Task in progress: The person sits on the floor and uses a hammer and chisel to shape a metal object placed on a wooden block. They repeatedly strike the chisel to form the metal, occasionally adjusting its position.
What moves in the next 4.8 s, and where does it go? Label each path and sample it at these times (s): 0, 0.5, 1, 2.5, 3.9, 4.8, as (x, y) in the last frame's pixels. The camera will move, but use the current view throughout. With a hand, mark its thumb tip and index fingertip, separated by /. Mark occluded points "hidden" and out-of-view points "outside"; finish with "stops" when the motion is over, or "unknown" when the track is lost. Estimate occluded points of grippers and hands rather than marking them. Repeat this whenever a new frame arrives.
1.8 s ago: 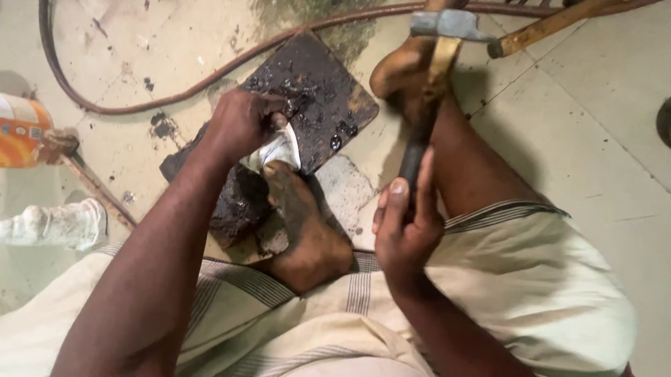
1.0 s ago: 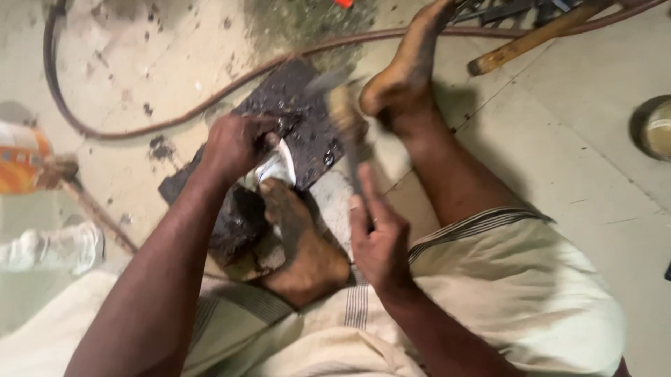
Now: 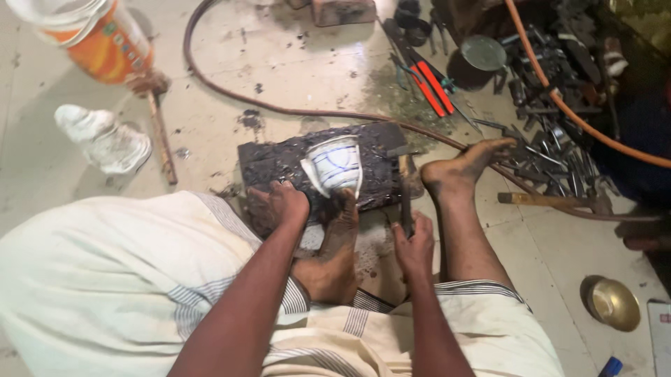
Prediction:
small wooden-handled hammer: (405, 186) (418, 147) (438, 181) (415, 139) (271, 104) (278, 152)
small steel chisel: (282, 183) hidden hidden (320, 150) (326, 158) (321, 157)
wooden block coated in black pitch: (323, 174) (335, 175) (346, 163) (231, 151) stops
silver metal piece with blue markings: (333, 165) (347, 171) (361, 163) (325, 147) stops
left hand: (287, 183)/(274, 184) (296, 200)/(285, 198) (287, 155)/(276, 140) (320, 142)/(319, 144) (325, 150)/(331, 156) (319, 150)/(327, 151)
right hand: (398, 222)/(412, 211) (414, 171)/(428, 170) (425, 197)/(432, 201) (428, 211)/(440, 177) (316, 156)/(301, 123) (317, 174)/(296, 144)

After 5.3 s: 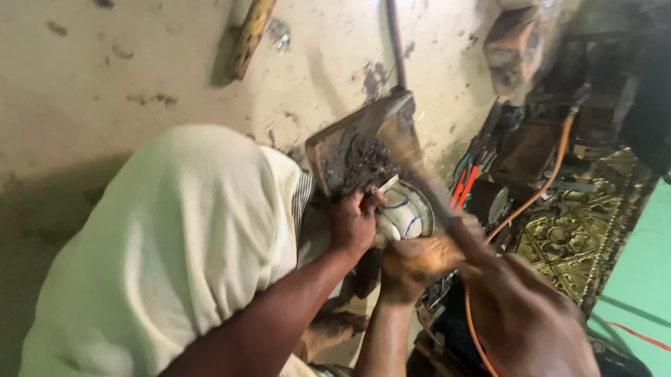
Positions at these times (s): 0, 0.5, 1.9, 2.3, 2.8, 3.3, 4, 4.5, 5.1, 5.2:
small wooden-handled hammer: (414, 173) (410, 187) (416, 218) (426, 212) (488, 238) (533, 153) (418, 172) (451, 172) (399, 200) (438, 182)
small steel chisel: (369, 199) (365, 200) (376, 196) (385, 195) (378, 183) (365, 198) stops
left hand: (377, 188)/(377, 191) (379, 195)/(378, 197) (381, 204)/(389, 191) (393, 196)/(395, 192) (383, 192)/(387, 189) (374, 191)/(377, 194) (379, 197)/(377, 193) (375, 194)/(376, 195) stops
right hand: (463, 276)/(461, 218) (456, 283)/(450, 233) (470, 302)/(467, 263) (465, 312)/(472, 269) (496, 340)/(517, 307) (518, 291)/(544, 249) (466, 298)/(474, 252) (473, 286)/(486, 243) (450, 290)/(456, 243) (466, 297)/(472, 260)

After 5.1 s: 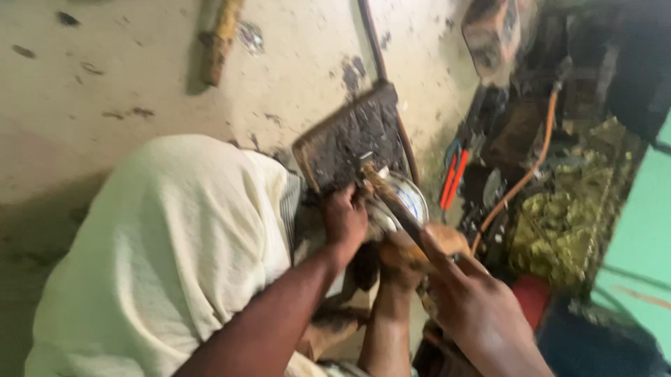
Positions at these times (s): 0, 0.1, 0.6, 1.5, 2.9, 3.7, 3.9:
small wooden-handled hammer: (390, 201) (428, 184) (379, 195) (405, 207) (468, 204) (450, 233) (522, 231)
small steel chisel: (359, 193) (360, 197) (355, 195) (360, 199) (368, 203) (374, 203) (384, 204)
left hand: (371, 190)/(366, 190) (370, 191)/(366, 192) (362, 191)/(359, 183) (367, 199)/(372, 196) (380, 202)/(379, 198) (376, 207)/(384, 198) (381, 207)/(391, 197)
right hand: (442, 288)/(446, 243) (457, 295)/(462, 259) (435, 281)/(429, 232) (463, 291)/(463, 248) (474, 308)/(498, 272) (469, 316)/(477, 284) (485, 321)/(498, 286)

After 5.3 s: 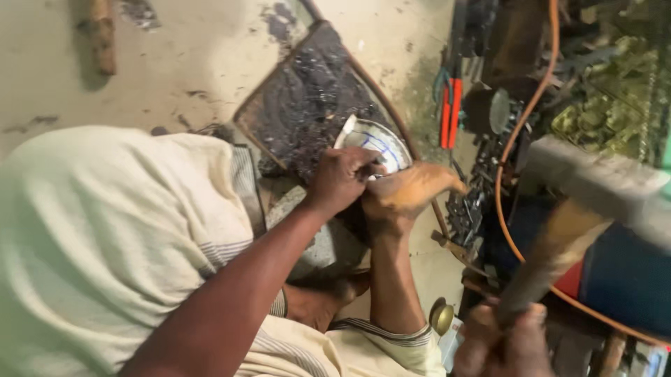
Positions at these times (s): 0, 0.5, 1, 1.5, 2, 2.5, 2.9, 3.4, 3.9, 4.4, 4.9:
small wooden-handled hammer: (561, 241) (449, 225) (496, 283) outside (287, 373) hidden hidden hidden hidden (417, 242) (404, 227)
small steel chisel: (373, 168) (377, 170) (370, 149) (323, 132) (235, 115) (304, 107) (320, 71) (291, 85) (255, 101) (211, 121) (211, 121)
wooden block coated in black pitch: (320, 126) (320, 126) (320, 126) (320, 126) (320, 126) (361, 183) (353, 183) (353, 174) stops
silver metal piece with blue markings: (374, 150) (374, 150) (374, 150) (374, 150) (374, 150) (374, 187) (366, 189) (384, 187) stops
left hand: (369, 172)/(379, 162) (383, 167)/(387, 152) (375, 153)/(364, 143) (329, 140)/(318, 126) (245, 115)/(243, 119) (299, 116)/(294, 108) (313, 105)/(321, 71) (239, 124)/(220, 86) (281, 152)/(279, 99) (363, 216)/(394, 147) (362, 211)/(398, 142)
right hand: (469, 298)/(494, 267) (441, 310)/(472, 283) (445, 339)/(488, 307) (415, 323)/(445, 288) (327, 293)/(346, 247) (371, 319)/(383, 277) (373, 273)/(395, 243) (359, 268)/(373, 231) (302, 234)/(301, 212) (406, 268)/(419, 254) (397, 254)/(416, 232)

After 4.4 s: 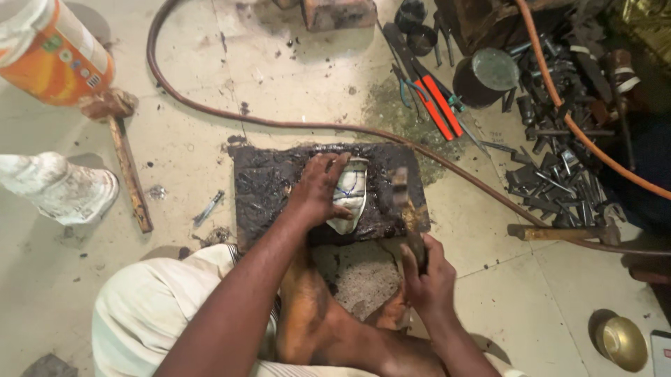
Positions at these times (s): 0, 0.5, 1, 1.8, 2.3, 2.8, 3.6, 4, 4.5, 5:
small wooden-handled hammer: (411, 222) (387, 214) (366, 210) (421, 209) (412, 195) (385, 197) (414, 244) (386, 263) (376, 266) (388, 271)
wooden block coated in black pitch: (329, 195) (329, 195) (329, 195) (329, 195) (329, 195) (329, 195) (329, 195) (329, 195) (322, 196) (299, 205)
silver metal piece with blue markings: (346, 194) (346, 194) (346, 194) (346, 194) (346, 194) (346, 194) (346, 194) (346, 194) (331, 195) (314, 199)
left hand: (354, 219)/(349, 152) (350, 215)/(346, 147) (346, 211)/(346, 145) (347, 209)/(347, 146) (349, 204)/(346, 137) (344, 209)/(342, 143) (341, 216)/(339, 141) (336, 222)/(346, 142) (328, 215)/(313, 154) (314, 226)/(288, 173)
right hand: (409, 251)/(420, 232) (392, 240)/(399, 213) (390, 242)/(391, 215) (409, 223)/(413, 206) (405, 222)/(407, 194) (393, 221)/(400, 197) (425, 252)/(410, 247) (383, 264)/(377, 261) (376, 265)/(379, 247) (385, 268)/(380, 259)

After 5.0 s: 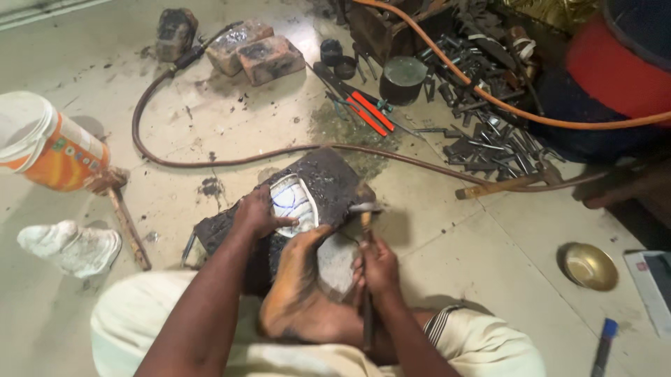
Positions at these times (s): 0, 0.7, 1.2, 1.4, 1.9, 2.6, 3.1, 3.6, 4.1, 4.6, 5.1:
small wooden-handled hammer: (367, 246) (408, 265) (411, 254) (407, 253) (407, 241) (383, 194) (385, 187) (393, 190) (404, 180) (411, 182) (367, 199)
small steel chisel: (189, 247) (189, 247) (241, 219) (265, 206) (334, 170) (335, 185) (340, 183) (342, 178) (336, 185) (328, 185) (326, 187)
wooden block coated in black pitch: (285, 215) (290, 218) (301, 216) stops
silver metal piece with blue markings: (292, 204) (292, 219) (298, 225) stops
left hand: (295, 225)/(265, 188) (297, 237)/(266, 205) (202, 237)/(197, 226) (207, 201)/(201, 198) (335, 176)/(335, 165) (328, 196)/(325, 193) (334, 193)/(325, 192) (339, 186)/(334, 186) (337, 196)/(329, 196) (334, 194)/(331, 186) (332, 193)/(332, 185)
right hand: (362, 243)/(359, 239) (409, 264)/(403, 258) (406, 258)/(404, 252) (402, 251)/(400, 247) (401, 248)/(408, 231) (381, 210)/(385, 193) (390, 213)/(392, 191) (397, 212)/(396, 202) (398, 214)/(402, 198) (406, 218)/(415, 196) (377, 234)/(378, 204)

